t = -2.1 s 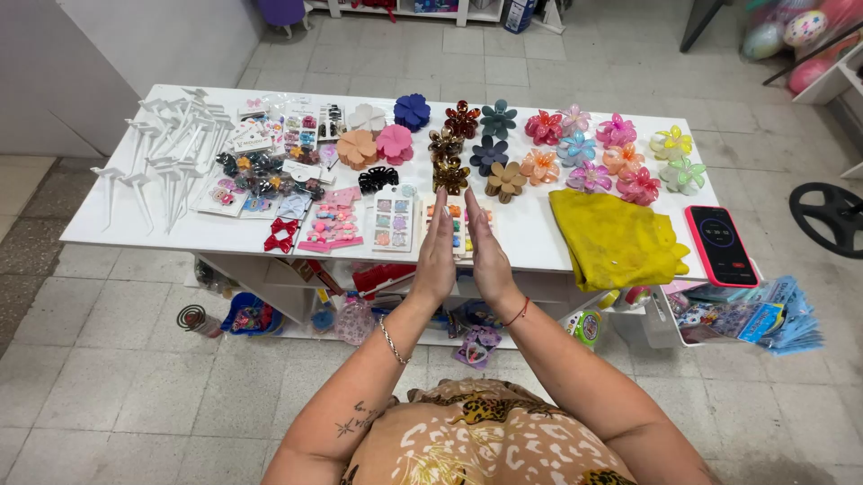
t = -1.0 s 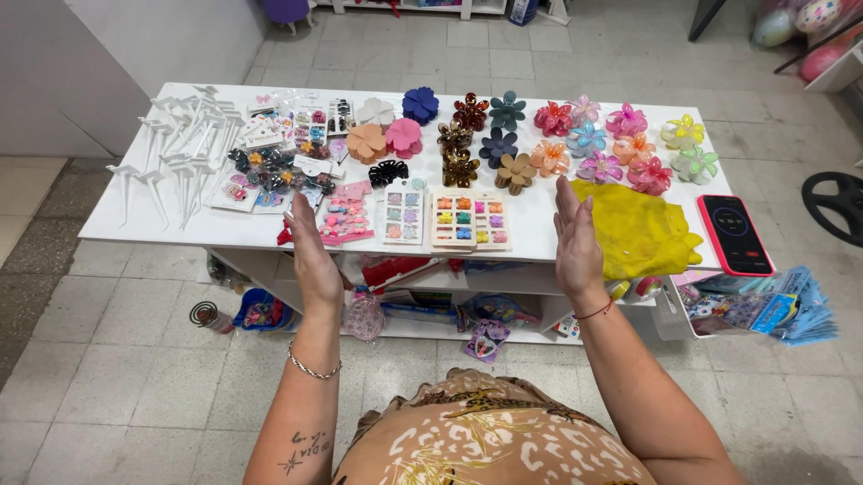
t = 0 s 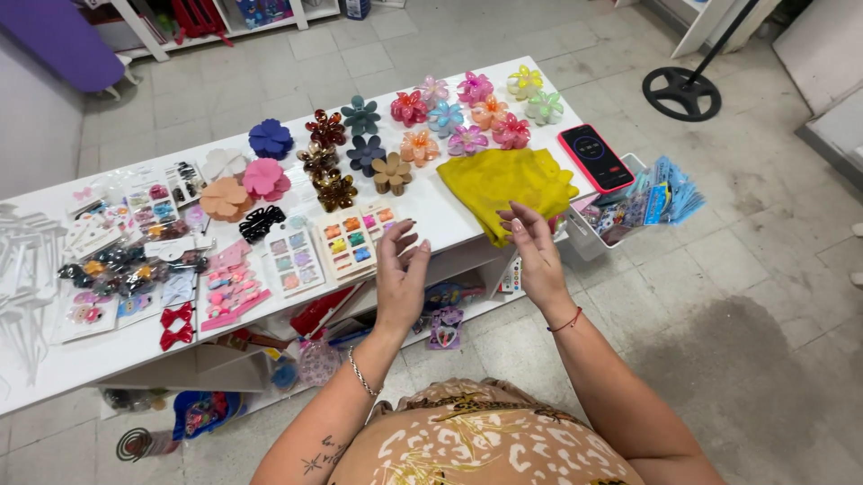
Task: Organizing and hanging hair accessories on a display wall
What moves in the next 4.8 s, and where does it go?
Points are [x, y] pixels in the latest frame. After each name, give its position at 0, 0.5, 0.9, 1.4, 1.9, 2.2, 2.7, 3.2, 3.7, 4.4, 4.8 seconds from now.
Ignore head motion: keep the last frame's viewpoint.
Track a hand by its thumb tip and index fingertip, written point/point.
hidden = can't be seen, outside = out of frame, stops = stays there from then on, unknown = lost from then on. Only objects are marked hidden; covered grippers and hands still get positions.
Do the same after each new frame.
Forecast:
yellow cleaning cloth: [506, 186] [506, 186] [506, 186] [504, 201] [505, 224] [506, 238] [488, 272] [479, 389] outside outside outside
left hand: [426, 246]/[411, 224] [531, 217]/[509, 200] [508, 197]/[491, 192] [495, 204]/[466, 199] [501, 237]/[480, 214] [501, 253]/[483, 224] [480, 278]/[465, 247] [461, 417]/[439, 413] outside outside unknown
right hand: [517, 225]/[512, 203] [604, 188]/[592, 171] [577, 175]/[566, 168] [537, 200]/[539, 175] [529, 236]/[529, 206] [525, 234]/[526, 203] [492, 288]/[467, 218] [481, 395]/[414, 374] outside outside outside

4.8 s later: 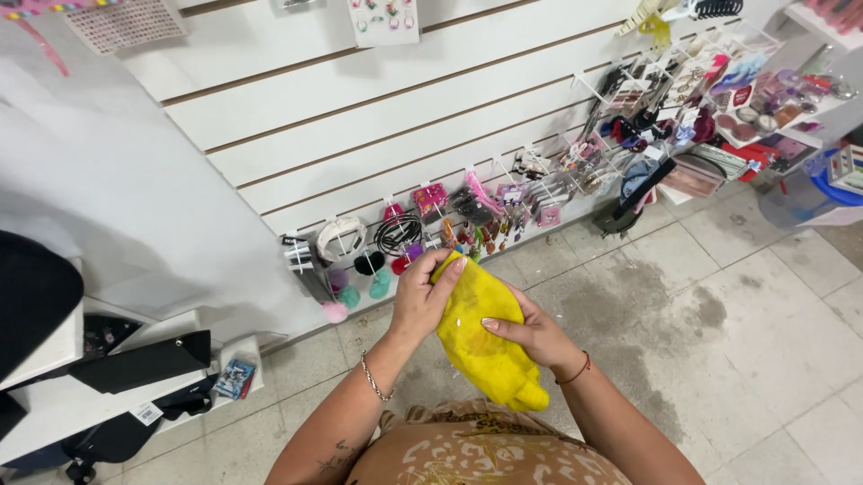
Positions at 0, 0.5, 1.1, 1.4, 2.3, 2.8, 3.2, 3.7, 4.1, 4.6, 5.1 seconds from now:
yellow cleaning cloth: [485, 334] [559, 203] [591, 61] [507, 18] [565, 43] [562, 70] [557, 66] [528, 86] [529, 96] outside [440, 39]
left hand: [461, 260]/[458, 259] [528, 176]/[516, 154] [517, 103]/[512, 86] [493, 74]/[486, 59] [523, 63]/[520, 50] [553, 77]/[550, 59] [550, 99]/[541, 75] [527, 121]/[514, 100] [541, 128]/[520, 106] [498, 69]/[484, 28] [457, 87]/[442, 41]
right hand: [483, 326]/[484, 275] [564, 190]/[569, 170] [595, 52]/[618, 29] [494, 51]/[491, 21] [553, 66]/[554, 48] [544, 97]/[551, 82] [538, 89]/[545, 73] [516, 107]/[520, 93] [521, 116]/[520, 102] [483, 37]/outside [446, 62]/[453, 63]

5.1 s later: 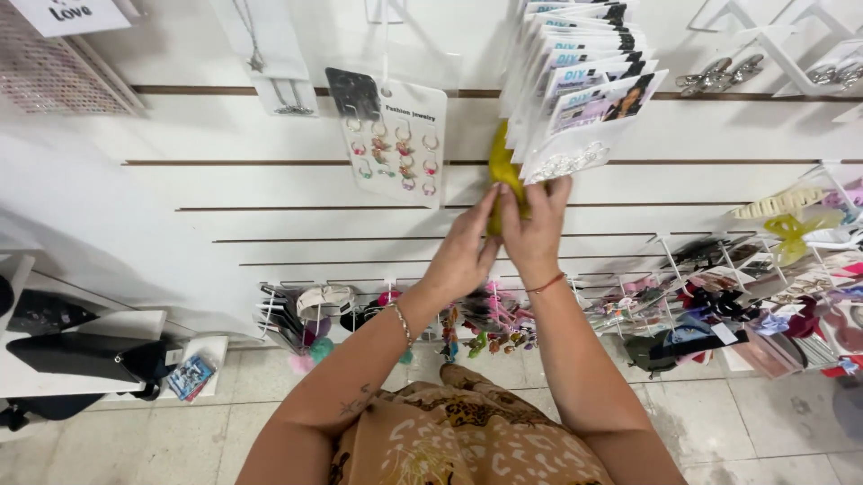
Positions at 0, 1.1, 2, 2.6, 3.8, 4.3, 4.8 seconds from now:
yellow cleaning cloth: [506, 168] [504, 144] [286, 162] [231, 231] [315, 260] [265, 264] [455, 252]
left hand: [504, 237]/[502, 185] [448, 217]/[441, 177] [271, 220]/[248, 177] [228, 273]/[214, 243] [278, 300]/[282, 266] [244, 294]/[239, 273] [425, 287]/[428, 256]
right hand: [506, 190]/[515, 194] [449, 176]/[475, 140] [276, 183]/[277, 141] [232, 256]/[203, 234] [321, 280]/[304, 266] [260, 286]/[245, 273] [444, 272]/[439, 260]

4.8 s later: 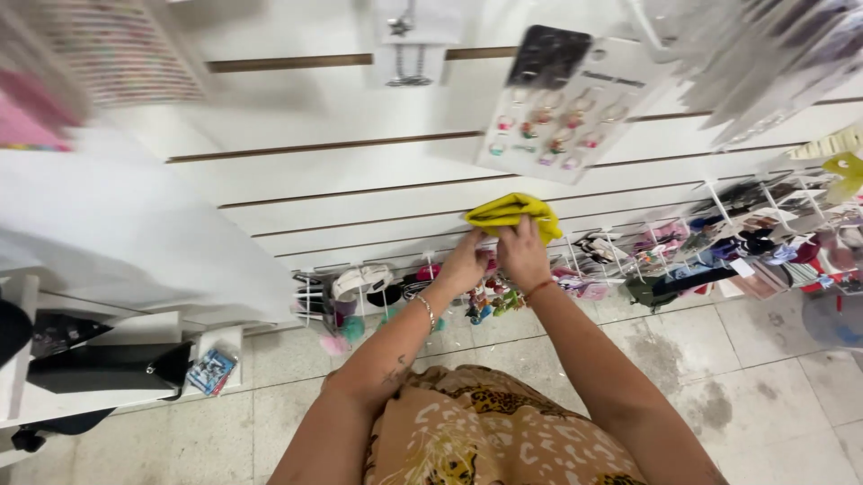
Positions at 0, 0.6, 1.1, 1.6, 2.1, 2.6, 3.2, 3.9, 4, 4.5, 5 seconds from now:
yellow cleaning cloth: [514, 216] [467, 231] [311, 262] [389, 248] [537, 214] [642, 203] [738, 158] [751, 136] [724, 137] [577, 140] [452, 125]
left hand: [491, 256]/[488, 223] [452, 262]/[438, 237] [309, 295]/[268, 270] [383, 258]/[353, 256] [532, 236]/[516, 222] [665, 230]/[644, 208] [724, 188]/[717, 159] [723, 183]/[725, 142] [696, 186]/[693, 148] [530, 195]/[510, 157] [444, 190]/[424, 144]
right hand: [499, 237]/[494, 225] [459, 253]/[446, 241] [310, 286]/[288, 279] [381, 269]/[374, 264] [526, 239]/[518, 221] [613, 230]/[618, 205] [689, 179]/[713, 160] [696, 157]/[769, 119] [673, 160]/[734, 121] [514, 176]/[521, 148] [423, 157]/[440, 110]

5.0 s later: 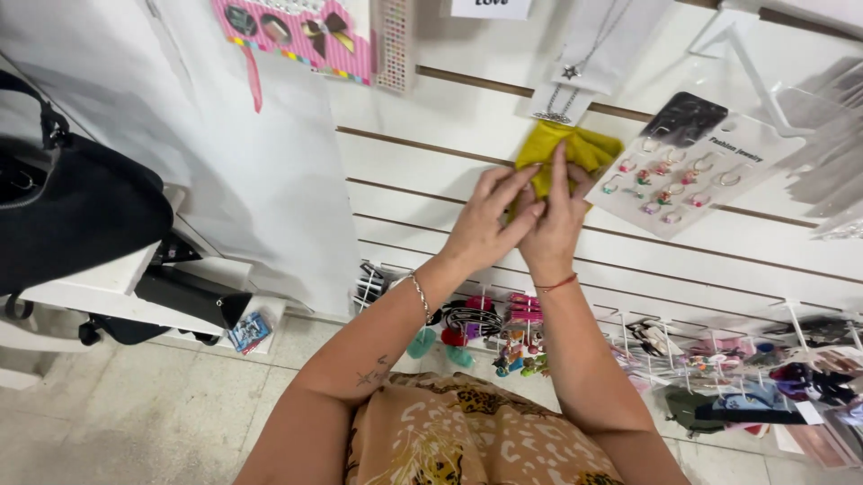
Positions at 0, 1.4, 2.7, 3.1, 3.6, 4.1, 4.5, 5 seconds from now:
yellow cleaning cloth: [564, 159] [497, 153] outside outside [676, 279] [523, 254] [427, 234] [380, 199]
left hand: [538, 211]/[535, 167] [473, 198]/[465, 156] outside outside [647, 297]/[659, 279] [493, 272]/[507, 251] [401, 256]/[411, 233] [351, 221]/[354, 197]
right hand: [527, 180]/[559, 143] [464, 180]/[479, 141] outside [835, 281]/outside [648, 292]/[661, 276] [501, 268]/[512, 250] [410, 254]/[413, 230] [368, 231]/[364, 198]

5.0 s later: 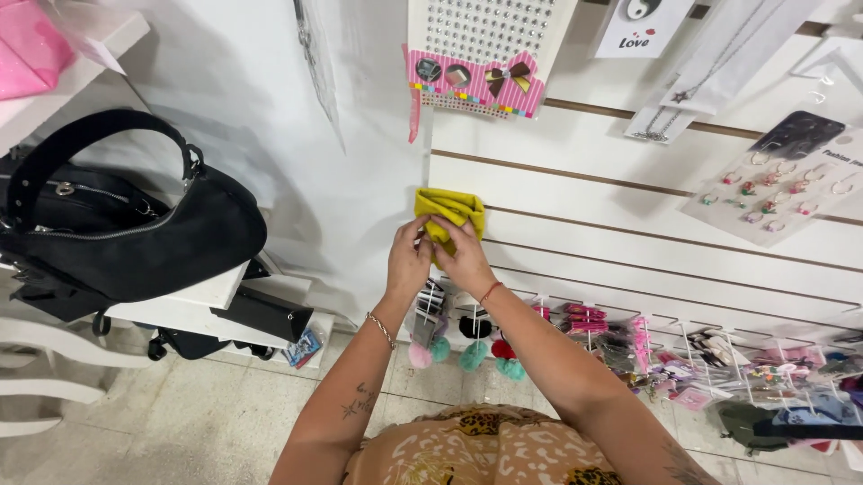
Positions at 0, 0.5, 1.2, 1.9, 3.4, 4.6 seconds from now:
yellow cleaning cloth: [449, 216] [456, 224] [485, 250] [804, 435] hidden hidden
left hand: [425, 237]/[426, 214] [442, 239]/[436, 223] [466, 268]/[468, 256] [753, 446]/[763, 428] unknown
right hand: [436, 247]/[433, 215] [444, 247]/[444, 221] [480, 270]/[477, 255] [777, 464]/[786, 448] unknown

